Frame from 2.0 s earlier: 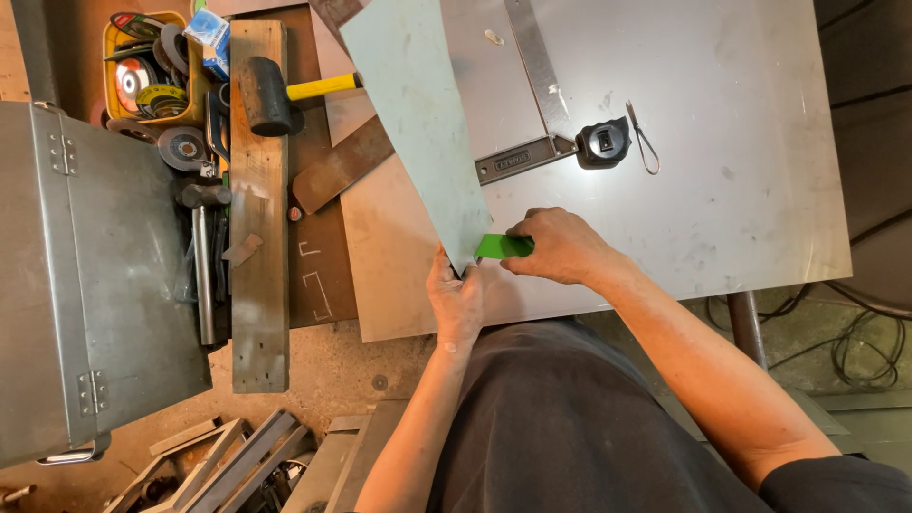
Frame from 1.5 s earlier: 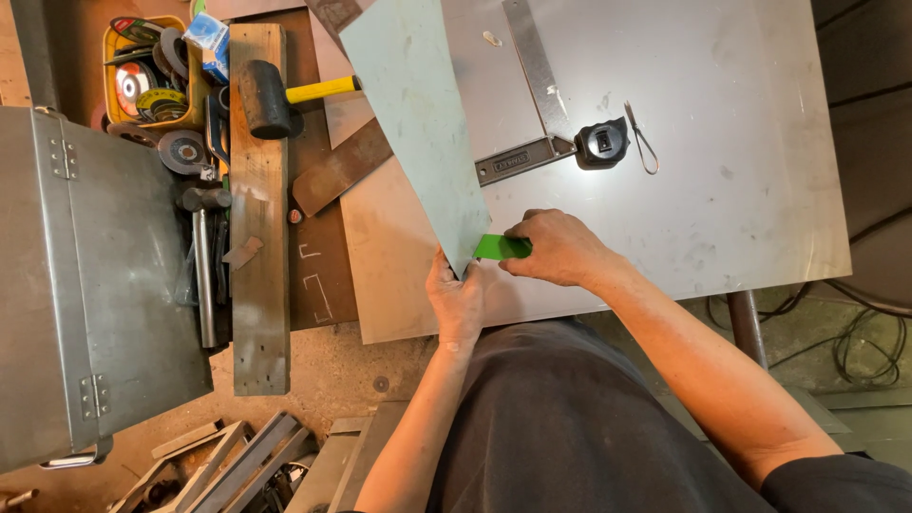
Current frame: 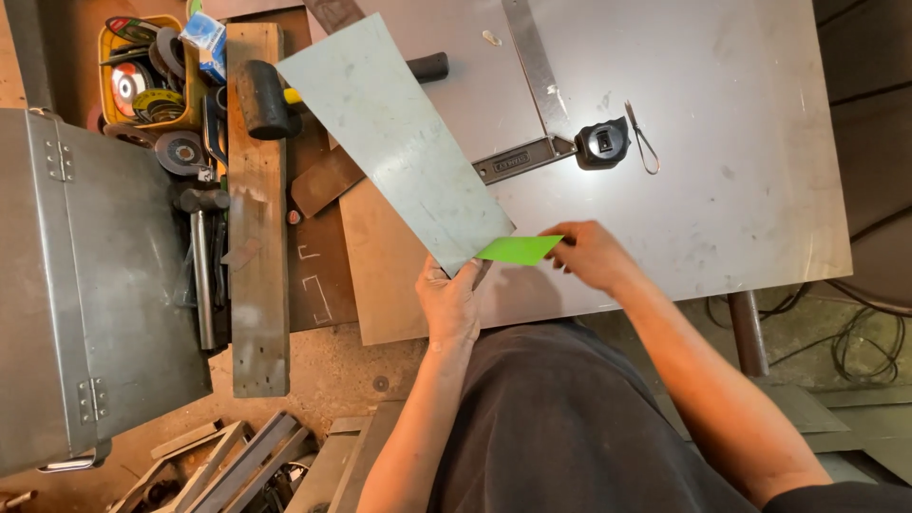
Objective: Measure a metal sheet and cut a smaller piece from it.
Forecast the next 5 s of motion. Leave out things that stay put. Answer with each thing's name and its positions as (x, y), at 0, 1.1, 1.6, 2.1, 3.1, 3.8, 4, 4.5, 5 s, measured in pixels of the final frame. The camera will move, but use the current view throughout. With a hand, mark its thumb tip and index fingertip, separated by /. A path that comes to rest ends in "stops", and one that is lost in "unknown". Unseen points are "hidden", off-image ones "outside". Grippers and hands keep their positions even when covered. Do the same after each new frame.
large pale metal sheet: (396, 143) (414, 146) (422, 151) (432, 165) (404, 217) (377, 215) (371, 221) stops
small metal strip with green side: (519, 249) (530, 245) (530, 247) (537, 241) (486, 226) (515, 201) stops
metal toolbox with hinged lid: (71, 288) (71, 288) (71, 288) (71, 288) (71, 288) (71, 288) (71, 288) (70, 294) (208, 254)
left hand: (474, 256)/(464, 236) (486, 255)/(476, 236) (487, 257)/(478, 236) (492, 259)/(483, 239) (439, 296)/(436, 275) (373, 306)/(350, 296) (214, 372)/(196, 374) outside outside
right hand: (544, 244)/(538, 244) (514, 245)/(514, 254) (518, 247)/(516, 256) (526, 249)/(524, 252) (524, 253)/(524, 261) (514, 241)/(519, 251) (472, 233)/(478, 239) (217, 308)/(233, 296) (7, 389)/(111, 314)

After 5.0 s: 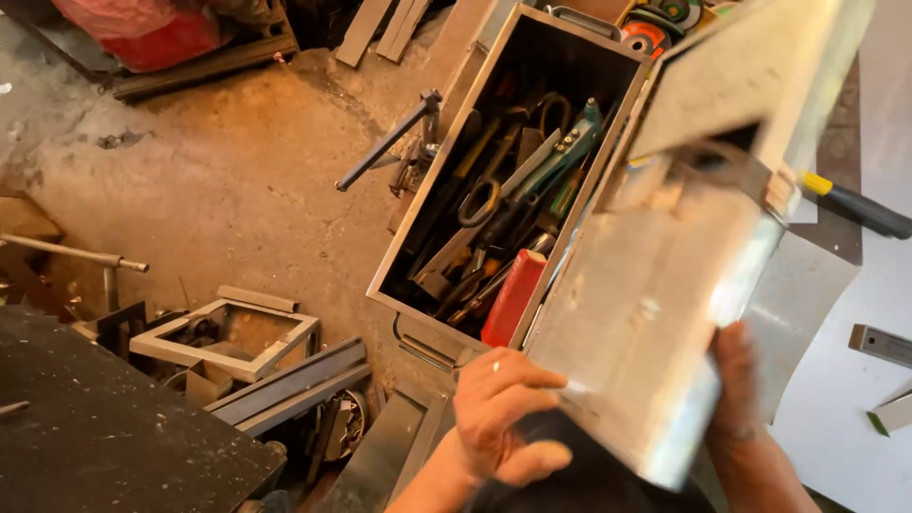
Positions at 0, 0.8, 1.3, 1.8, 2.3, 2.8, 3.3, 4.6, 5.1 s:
large pale metal sheet: (788, 311) (788, 311) (788, 311) (788, 311) (788, 311) (788, 311) (804, 288) (816, 292) (807, 297)
metal toolbox with hinged lid: (670, 242) (679, 260) (606, 182) (905, 363) stops
large tin snips: (496, 182) (506, 178) (687, 254) (882, 336) outside outside (905, 457) (875, 442) (876, 437)
left hand: (561, 426)/(543, 387) (465, 162)/(455, 188) unknown
right hand: (740, 334)/(694, 275) (696, 334)/(759, 254) (430, 249)/(462, 242) (711, 360)/(656, 329) outside/(893, 424) (897, 476)/(852, 447) (898, 488)/(848, 470) (844, 470)/(851, 476) (875, 488)/(872, 463)

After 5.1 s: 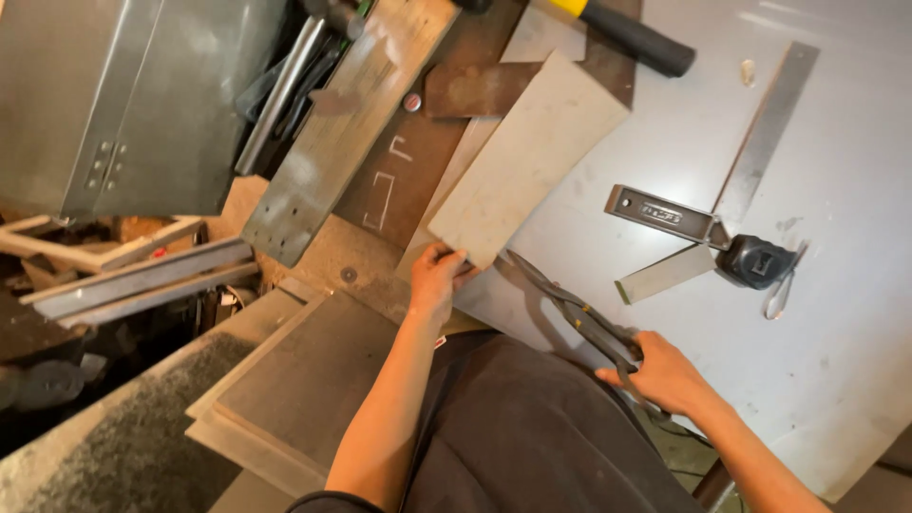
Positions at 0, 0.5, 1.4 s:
large pale metal sheet: (527, 160) (556, 184) (539, 189)
large tin snips: (577, 313) (621, 316) (621, 316)
try square with black handle: (708, 212) (728, 194) (722, 185)
left hand: (459, 248)/(459, 246) (504, 272)/(501, 264) (553, 232)/(555, 237)
right hand: (601, 372)/(626, 352) (666, 231)/(684, 186) (665, 210)/(683, 179)

